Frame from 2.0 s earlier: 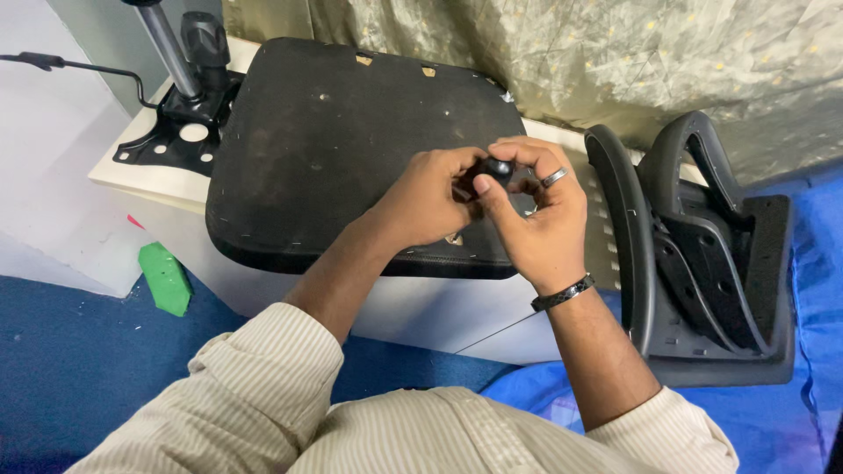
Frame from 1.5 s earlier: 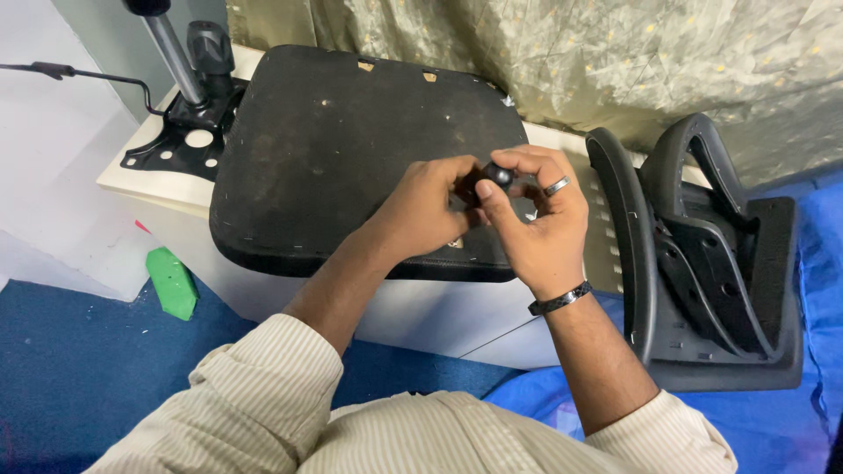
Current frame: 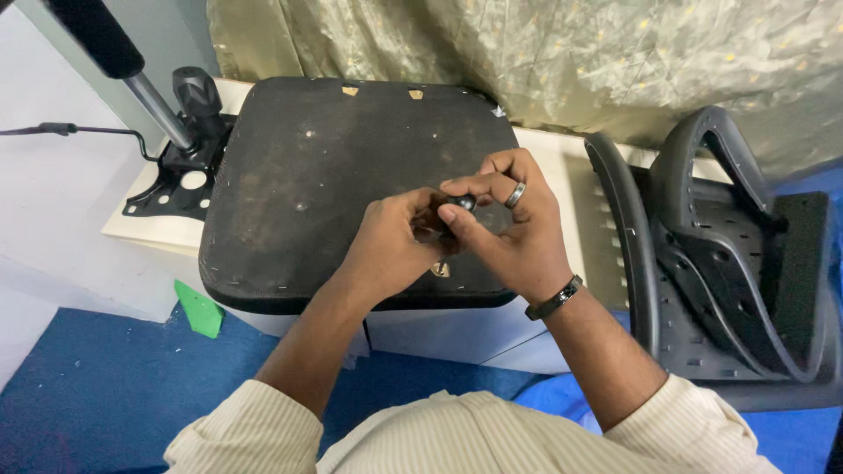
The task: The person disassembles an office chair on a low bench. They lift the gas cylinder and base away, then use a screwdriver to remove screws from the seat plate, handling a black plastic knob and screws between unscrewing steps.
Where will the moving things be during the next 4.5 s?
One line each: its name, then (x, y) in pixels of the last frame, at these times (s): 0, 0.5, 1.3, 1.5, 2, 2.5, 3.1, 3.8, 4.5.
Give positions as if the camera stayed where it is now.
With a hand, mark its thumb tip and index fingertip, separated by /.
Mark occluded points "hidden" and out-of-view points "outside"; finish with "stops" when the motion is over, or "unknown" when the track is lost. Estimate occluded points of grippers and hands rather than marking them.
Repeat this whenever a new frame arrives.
black-handled screwdriver: (457, 209) (459, 192) (464, 195) (468, 191) (461, 205) (455, 217) (455, 222) (464, 221) (463, 219)
left hand: (457, 240)/(453, 221) (480, 218)/(462, 199) (466, 223)/(470, 192) (465, 228)/(456, 209) (466, 242)/(455, 221) (442, 246)/(449, 230) (445, 255)/(442, 244) (462, 247)/(459, 217) (455, 251)/(460, 240)
right hand: (451, 210)/(452, 181) (464, 192)/(465, 164) (475, 181)/(466, 151) (472, 184)/(473, 156) (468, 206)/(463, 164) (461, 222)/(455, 189) (456, 227)/(455, 196) (462, 231)/(464, 191) (462, 224)/(465, 190)

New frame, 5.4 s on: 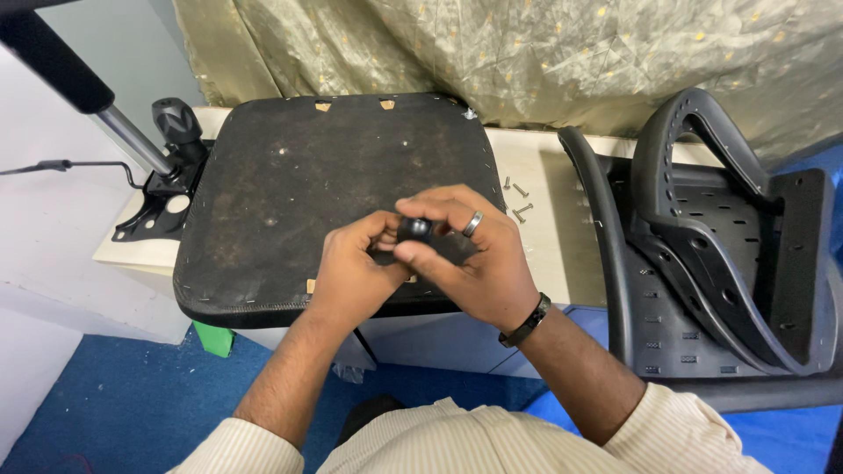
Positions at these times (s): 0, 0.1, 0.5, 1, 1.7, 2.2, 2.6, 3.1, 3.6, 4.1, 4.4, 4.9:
left hand: (416, 258)/(410, 236) (418, 255)/(404, 233) (423, 267)/(421, 232) (421, 265)/(412, 254) (426, 271)/(418, 251) (416, 259)/(418, 232) (426, 256)/(422, 235) (434, 253)/(416, 231) (418, 251)/(399, 238) (425, 259)/(430, 237) (438, 246)/(394, 241) (430, 270)/(423, 259)
right hand: (409, 245)/(407, 208) (407, 245)/(406, 210) (412, 239)/(423, 210) (416, 241)/(410, 203) (422, 232)/(421, 190) (404, 249)/(404, 203) (413, 241)/(411, 195) (395, 253)/(397, 207) (407, 243)/(413, 203) (417, 237)/(423, 196) (410, 246)/(420, 204) (418, 240)/(427, 201)

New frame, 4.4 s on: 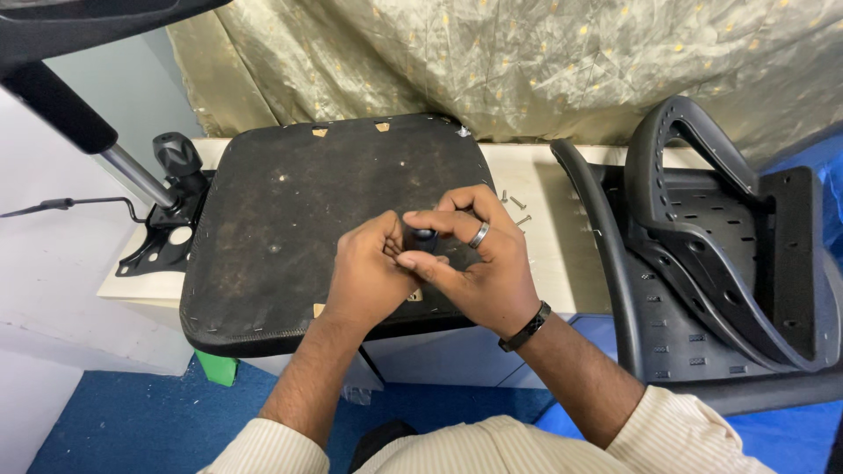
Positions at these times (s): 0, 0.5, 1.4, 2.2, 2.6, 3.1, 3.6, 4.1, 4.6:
black-handled screwdriver: (420, 241) (426, 243) (453, 251) (421, 228) (419, 231) (418, 233) (417, 241) (411, 236) (410, 238)
left hand: (436, 256)/(392, 254) (429, 280)/(422, 269) (434, 279)/(427, 266) (426, 266)/(427, 242) (426, 261)/(419, 220) (431, 259)/(420, 238) (431, 262)/(425, 238) (423, 261)/(418, 251) (418, 263)/(418, 249)
right hand: (407, 257)/(415, 216) (415, 251)/(421, 213) (427, 242)/(419, 234) (422, 225)/(423, 188) (429, 214)/(417, 189) (424, 219)/(409, 194) (413, 223)/(406, 208) (405, 240)/(401, 211) (408, 239)/(404, 214)

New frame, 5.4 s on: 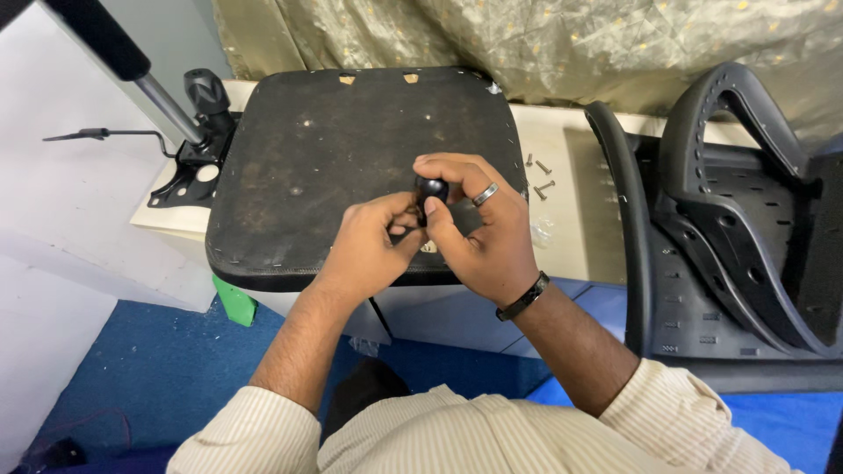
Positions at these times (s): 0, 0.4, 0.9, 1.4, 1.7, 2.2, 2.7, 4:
black-handled screwdriver: (427, 200) (430, 195) (435, 171) (436, 193) (440, 189) (442, 189) (434, 186) (422, 176)
left hand: (424, 230)/(430, 205) (431, 225)/(426, 211) (441, 211)/(418, 208) (437, 255)/(433, 238) (449, 251)/(432, 245) (447, 249)/(443, 238) (445, 250)/(439, 238) (441, 207)/(436, 201)
right hand: (427, 203)/(420, 170) (435, 194)/(428, 162) (436, 173)/(431, 135) (431, 180)/(432, 146) (437, 165)/(436, 133) (441, 160)/(442, 125) (439, 159)/(423, 124) (404, 180)/(399, 135)

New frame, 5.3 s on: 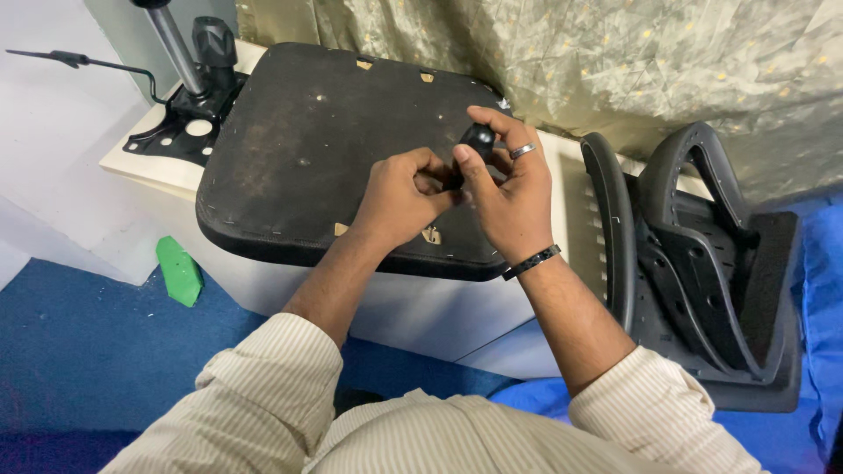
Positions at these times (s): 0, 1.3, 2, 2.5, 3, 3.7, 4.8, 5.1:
black-handled screwdriver: (464, 161) (368, 187) (365, 192) (354, 192) (360, 191) (437, 193) (452, 199) (501, 231)
small metal screw: (431, 233) (447, 234) (449, 222) (460, 235) (467, 227) hidden hidden hidden
left hand: (455, 196)/(443, 186) (363, 198)/(358, 195) (364, 200)/(359, 191) (358, 179)/(357, 199) (364, 185)/(362, 203) (442, 192)/(436, 188) (456, 197)/(452, 192) (500, 251)/(496, 227)
right hand: (461, 154)/(473, 114) (435, 239)/(451, 228) (455, 216)/(455, 212) (468, 236)/(466, 227) (468, 239)/(479, 217) (517, 196)/(530, 214) (522, 189)/(535, 174) (508, 208)/(524, 175)

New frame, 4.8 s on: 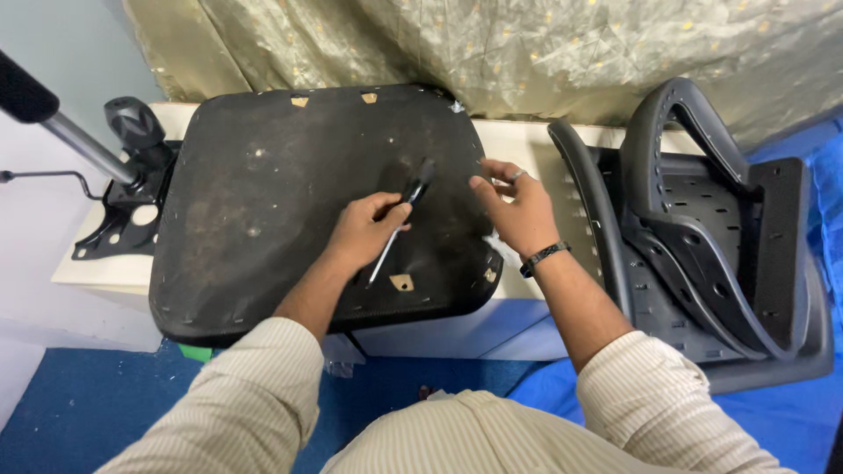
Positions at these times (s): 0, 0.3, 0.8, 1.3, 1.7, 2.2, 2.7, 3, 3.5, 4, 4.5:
black-handled screwdriver: (406, 207) (458, 235) (505, 196) (489, 194) (488, 194) (489, 215) (498, 212) (506, 212) (516, 211) (524, 199) (541, 191)
left hand: (408, 206)/(405, 197) (461, 257)/(454, 229) (477, 247)/(479, 237) (477, 241)/(476, 236) (478, 241)/(475, 239) (462, 230)/(477, 228) (463, 233)/(476, 227) (465, 236)/(476, 227) (476, 254)/(478, 243) (477, 247)/(473, 247) (475, 242)/(470, 242)
right hand: (474, 185)/(487, 162) (458, 213)/(470, 171) (516, 171)/(540, 122) (496, 170)/(514, 123) (492, 169)/(509, 123) (500, 191)/(506, 156) (511, 171)/(522, 152) (537, 161)/(541, 153) (550, 149)/(547, 146) (574, 131)/(552, 128) (615, 119)/(589, 118)

